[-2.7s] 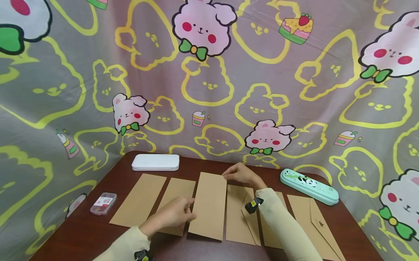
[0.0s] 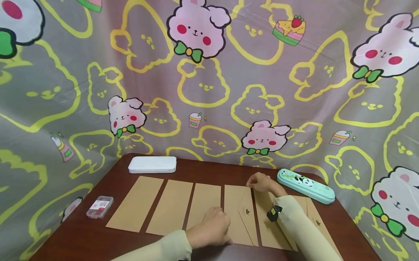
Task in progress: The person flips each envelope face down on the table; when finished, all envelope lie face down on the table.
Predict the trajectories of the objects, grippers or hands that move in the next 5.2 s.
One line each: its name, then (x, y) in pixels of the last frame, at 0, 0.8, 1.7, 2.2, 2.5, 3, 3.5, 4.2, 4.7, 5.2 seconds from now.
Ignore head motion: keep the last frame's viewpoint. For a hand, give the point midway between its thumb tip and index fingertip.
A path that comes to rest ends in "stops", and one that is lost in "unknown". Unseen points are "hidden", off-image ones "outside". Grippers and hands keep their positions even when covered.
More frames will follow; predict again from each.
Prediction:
left hand: (228, 241) (229, 242) (239, 234) (231, 224) (233, 209) (241, 215) stops
right hand: (248, 187) (247, 184) (241, 177) (241, 177) (241, 177) (239, 177) (238, 177) (238, 179) (236, 186) (233, 191)

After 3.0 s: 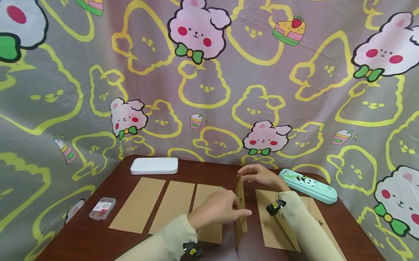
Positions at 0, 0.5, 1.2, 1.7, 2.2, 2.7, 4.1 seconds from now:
left hand: (243, 216) (245, 218) (244, 219) (242, 220) (243, 219) (239, 217) (231, 214)
right hand: (240, 177) (239, 177) (239, 180) (238, 187) (235, 191) (235, 192) (254, 180)

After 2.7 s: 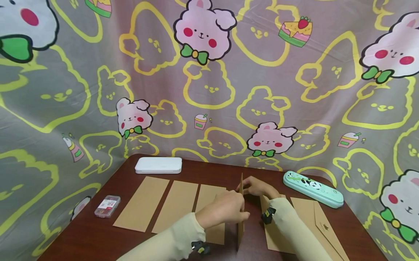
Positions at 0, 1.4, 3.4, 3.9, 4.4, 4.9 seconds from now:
brown paper envelope: (241, 207) (246, 207) (246, 217) (244, 215) stops
brown paper envelope: (275, 226) (275, 226) (275, 226) (275, 226) (275, 226) (286, 222)
left hand: (242, 219) (234, 215) unknown
right hand: (239, 193) (258, 182) (248, 196) (276, 192) (285, 199) (286, 194)

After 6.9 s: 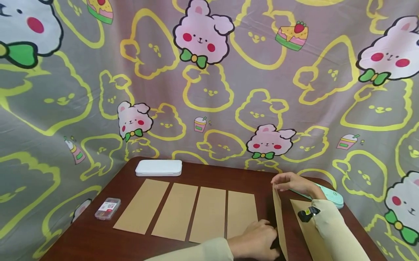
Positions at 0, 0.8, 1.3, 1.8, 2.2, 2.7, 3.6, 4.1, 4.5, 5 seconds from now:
brown paper envelope: (279, 217) (276, 213) (274, 213) (274, 214) (274, 212) (275, 211) (275, 209) (279, 207) (279, 212) (278, 221)
left hand: (275, 251) (275, 231) (280, 222) (278, 229) (280, 229) (281, 229) (273, 224) (272, 226) (266, 236) (261, 245)
right hand: (275, 186) (275, 182) (275, 183) (275, 184) (278, 193) (272, 199) (276, 191) (285, 183) (285, 183) (281, 194)

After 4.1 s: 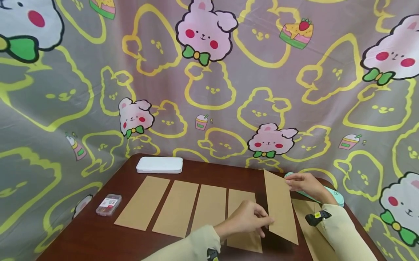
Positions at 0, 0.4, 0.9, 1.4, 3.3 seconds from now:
brown paper envelope: (280, 206) (280, 211) (279, 220) (278, 224) (275, 219)
left hand: (273, 225) (267, 235) (262, 244) (266, 246) outside
right hand: (286, 182) (286, 182) (281, 193) (280, 199) (319, 213)

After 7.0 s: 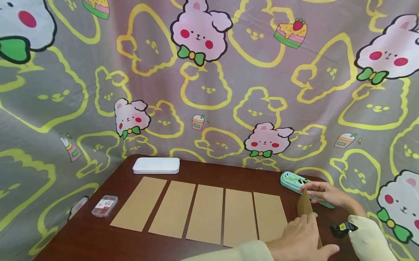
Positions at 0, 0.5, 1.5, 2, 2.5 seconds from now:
left hand: (328, 234) (320, 237) (321, 249) (319, 250) (315, 245)

